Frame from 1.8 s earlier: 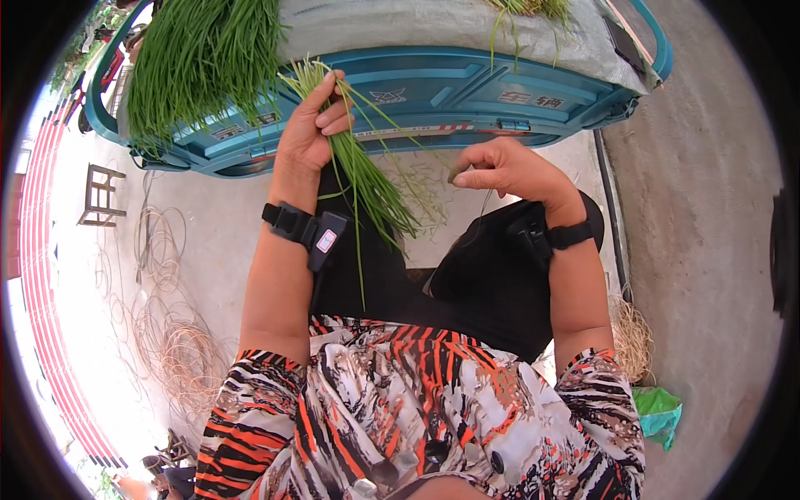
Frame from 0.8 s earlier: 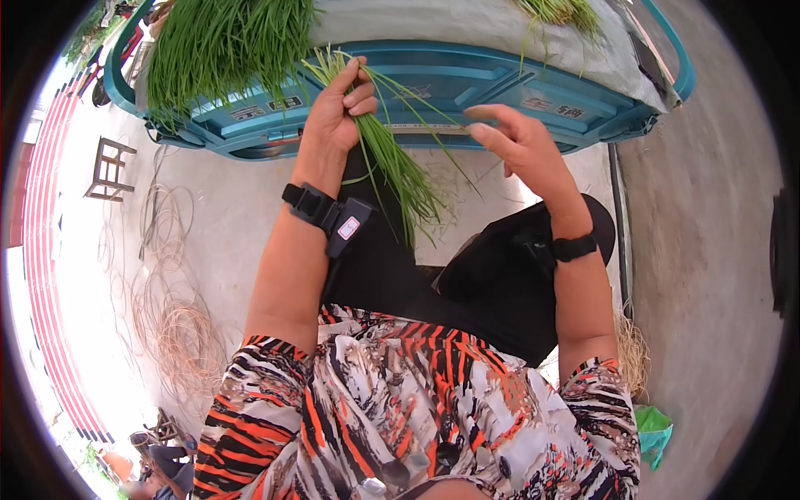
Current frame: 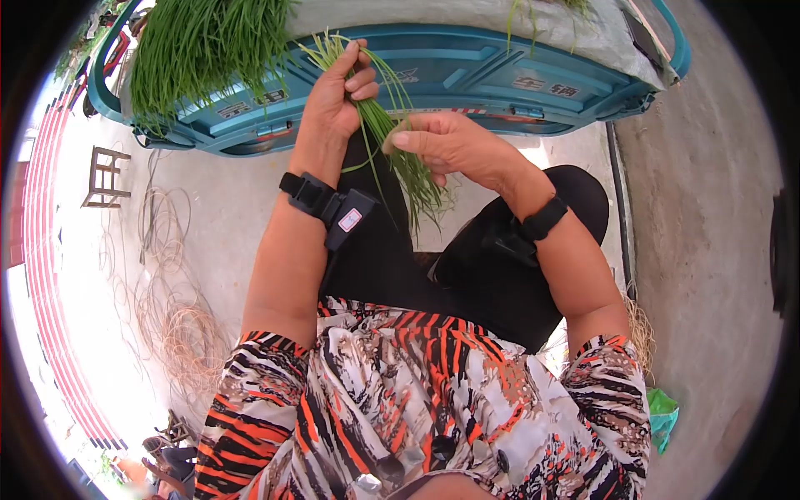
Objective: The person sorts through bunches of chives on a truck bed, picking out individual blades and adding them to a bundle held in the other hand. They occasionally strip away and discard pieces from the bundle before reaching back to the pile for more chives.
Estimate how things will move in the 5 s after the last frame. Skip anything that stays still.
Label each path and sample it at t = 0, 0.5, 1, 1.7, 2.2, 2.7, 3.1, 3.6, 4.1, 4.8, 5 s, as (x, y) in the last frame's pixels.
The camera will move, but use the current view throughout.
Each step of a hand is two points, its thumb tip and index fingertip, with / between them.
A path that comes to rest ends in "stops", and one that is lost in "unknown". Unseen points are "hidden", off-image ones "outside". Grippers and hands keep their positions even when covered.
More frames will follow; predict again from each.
bundle of green chives: (380, 126) (354, 126) (355, 115) (371, 119) (422, 141) (413, 135) (413, 135) (416, 136) (400, 121) (377, 113) (376, 112)
single chive stalk: (398, 90) (398, 90) (412, 76) hidden hidden hidden hidden hidden hidden hidden hidden
single chive stalk: hidden hidden hidden (521, 114) (509, 96) (485, 82) (486, 75) (467, 77) (437, 82) (415, 78) (414, 83)
left hand: (348, 44)/(360, 43) (296, 58)/(305, 53) (290, 62)/(299, 61) (373, 56)/(383, 64) (483, 102)/(476, 112) (467, 87)/(460, 102) (467, 84)/(464, 98) (466, 82)/(469, 99) (405, 48)/(422, 57) (322, 44)/(333, 42) (319, 43)/(328, 42)
right hand: (395, 137)/(389, 153) (471, 120)/(465, 151) (513, 92)/(501, 117) (593, 67)/(545, 59) (534, 50)/(485, 55) (502, 70)/(497, 73) (516, 58)/(510, 62) (472, 67)/(473, 75) (459, 94)/(448, 116) (492, 118)/(475, 121) (493, 115)/(477, 118)

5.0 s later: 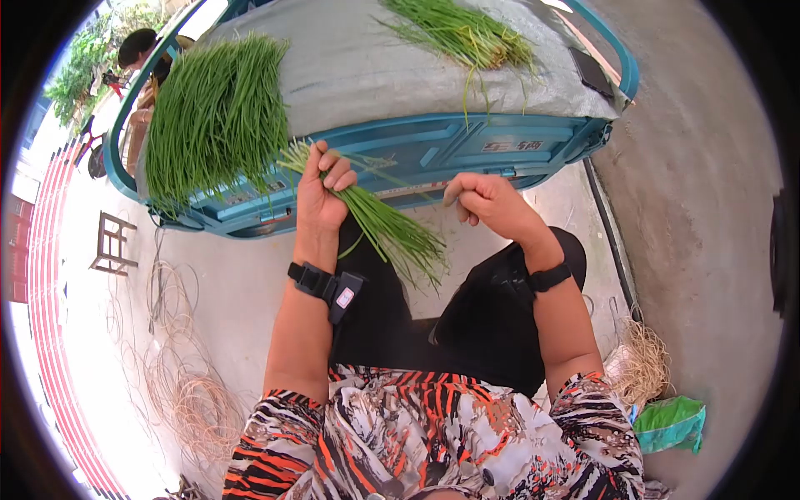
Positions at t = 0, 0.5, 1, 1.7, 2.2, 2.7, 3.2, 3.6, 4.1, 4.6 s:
bundle of green chives: (365, 206) (379, 202) (391, 216) (379, 212) (373, 216) (390, 227) (398, 229) (388, 227) (373, 217) (367, 212)
single chive stalk: hidden hidden hidden (490, 39) (498, 143) (417, 204) (414, 205) (406, 203) (405, 175) (395, 177)
left hand: (311, 146)/(319, 147) (345, 146)/(356, 146) (376, 147)/(388, 150) (358, 146)/(369, 148) (345, 149)/(356, 149) (412, 172)/(427, 180) (419, 178)/(424, 187) (383, 156)/(399, 158) (340, 149)/(351, 149) (319, 152)/(331, 149)
right hand: (462, 197)/(449, 201) (483, 161)/(477, 152) (467, 63)/(471, 61) (516, 24)/(518, 30) (538, 86)/(521, 91) (434, 152)/(435, 161) (434, 151)/(437, 137) (413, 187)/(412, 203) (433, 185)/(422, 203) (441, 199)/(430, 216)

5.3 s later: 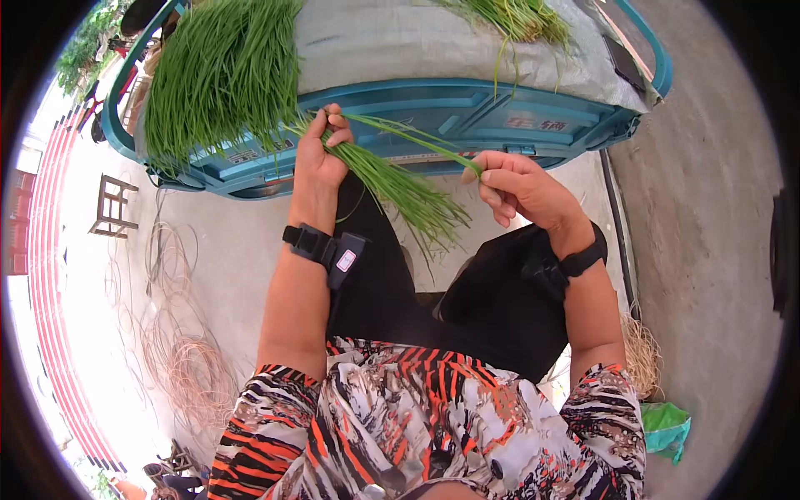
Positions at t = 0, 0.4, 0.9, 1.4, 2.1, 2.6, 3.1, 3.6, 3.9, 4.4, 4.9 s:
bundle of green chives: (372, 172) (379, 172) (394, 172) (407, 188) (385, 178) (403, 194) (410, 193) stops
single chive stalk: (419, 141) (388, 135) hidden hidden hidden hidden hidden hidden hidden hidden hidden
single chive stalk: hidden hidden hidden hidden (460, 42) (453, 146) (466, 142) (458, 132) (458, 125) (455, 133) (443, 148)
left hand: (319, 109)/(327, 108) (320, 110)/(330, 110) (379, 108)/(388, 109) (406, 116)/(415, 119) (398, 111)/(408, 116) (444, 139)/(454, 143) (453, 142)/(454, 154) (445, 133)/(450, 145) (444, 128)/(451, 144) (438, 121)/(448, 136) (446, 131)/(454, 147)
right hand: (486, 178)/(470, 182) (487, 182)/(470, 186) (506, 82)/(504, 72) (477, 26)/(488, 27) (491, 61)/(489, 67) (466, 147)/(468, 147) (488, 134)/(492, 137) (477, 126)/(470, 122) (479, 111)/(469, 113) (474, 111)/(474, 121) (456, 118)/(455, 125)

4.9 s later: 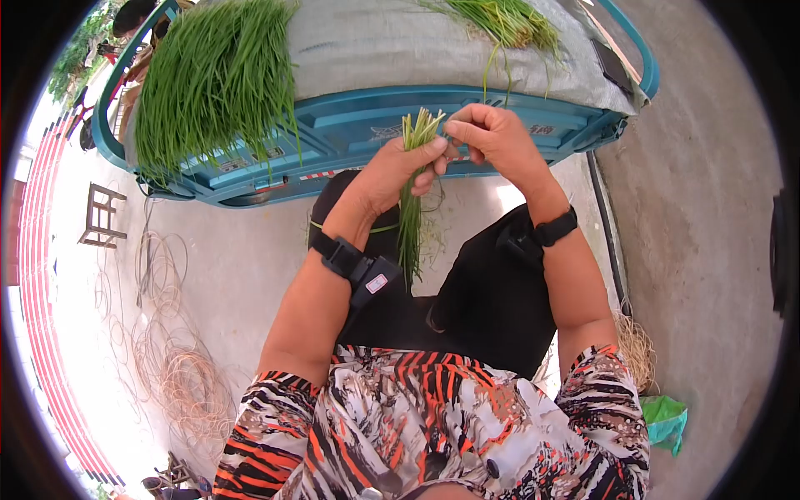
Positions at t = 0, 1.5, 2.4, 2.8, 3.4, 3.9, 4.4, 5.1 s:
bundle of green chives: (410, 197) (382, 173) (376, 184) (386, 191) (392, 186) stops
single chive stalk: (440, 156) (416, 143) hidden hidden hidden hidden hidden hidden
left hand: (443, 139)/(451, 155) (322, 107)/(331, 104) (339, 107)/(349, 112) (357, 111)/(370, 118) (371, 109)/(390, 112) (388, 116)/(420, 99) (383, 116)/(403, 124) (380, 109)/(396, 121)
right hand: (452, 126)/(451, 133) (478, 163)/(465, 170) (479, 127)/(468, 105) (438, 138)/(431, 134) (446, 138)/(436, 144) (489, 93)/(472, 95) (524, 87)/(507, 81) (498, 107)/(491, 109)

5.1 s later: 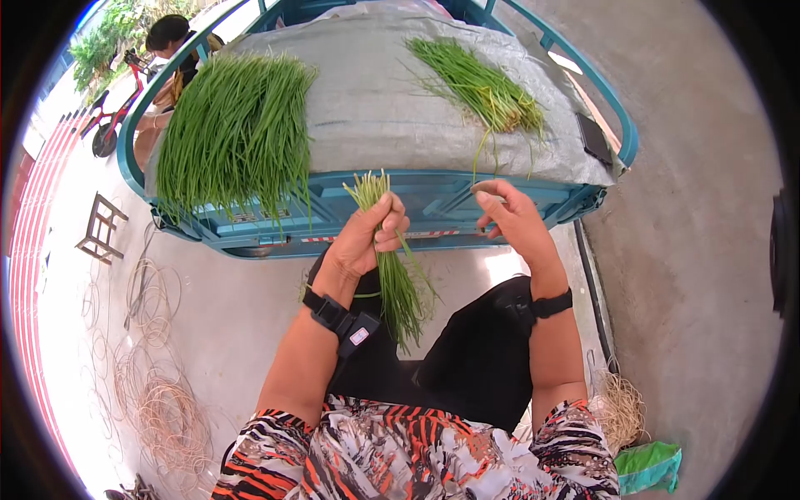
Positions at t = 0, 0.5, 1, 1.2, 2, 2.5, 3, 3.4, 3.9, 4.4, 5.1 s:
bundle of green chives: (389, 260) (403, 259) (392, 259) (388, 262) (403, 278) (409, 280) (402, 277) (390, 268) (404, 277) (407, 274) (409, 273)
single chive stalk: hidden hidden (489, 93) (511, 101) (467, 231) (434, 261) (431, 250) (399, 236) (427, 253) (429, 250) (434, 266)
left hand: (384, 193)/(396, 206) (399, 192)/(413, 207) (388, 187)/(398, 203) (390, 192)/(401, 203) (428, 216)/(439, 224) (443, 232)/(444, 242) (436, 227)/(438, 239) (395, 200)/(407, 211) (434, 222)/(447, 237) (434, 221)/(442, 231) (435, 219)/(441, 229)
right hand: (482, 194)/(477, 195) (490, 124)/(494, 120) (509, 102)/(507, 106) (560, 102)/(551, 103) (494, 183)/(489, 201) (452, 207)/(452, 221) (510, 176)/(500, 185) (577, 181)/(568, 188) (453, 197)/(450, 208) (460, 193)/(450, 198) (446, 198)/(442, 205)

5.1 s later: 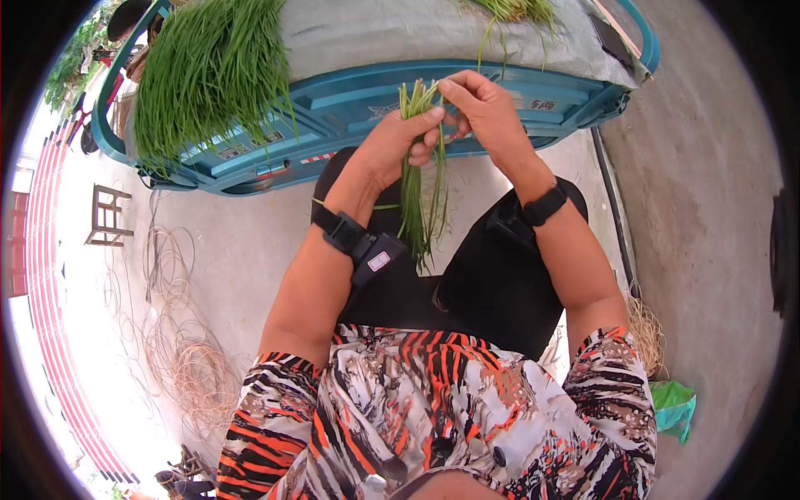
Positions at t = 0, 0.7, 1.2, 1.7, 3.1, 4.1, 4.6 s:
bundle of green chives: (412, 172) (359, 158) (355, 160) (355, 158) (402, 156) (385, 152) (403, 158)
single chive stalk: (441, 162) (410, 120) (415, 119) (411, 121) hidden hidden hidden
single chive stalk: hidden hidden hidden hidden hidden (433, 132) (438, 112)
left hand: (437, 108)/(446, 120) (303, 94)/(314, 93) (293, 99)/(302, 97) (289, 101)/(299, 99) (408, 91)/(421, 102) (409, 98)/(417, 98) (436, 111)/(440, 122)
right hand: (446, 83)/(443, 93) (474, 138)/(474, 157) (511, 139)/(509, 155) (521, 153)/(508, 156) (462, 15)/(477, 20) (464, 135)/(471, 143) (453, 109)/(448, 116)

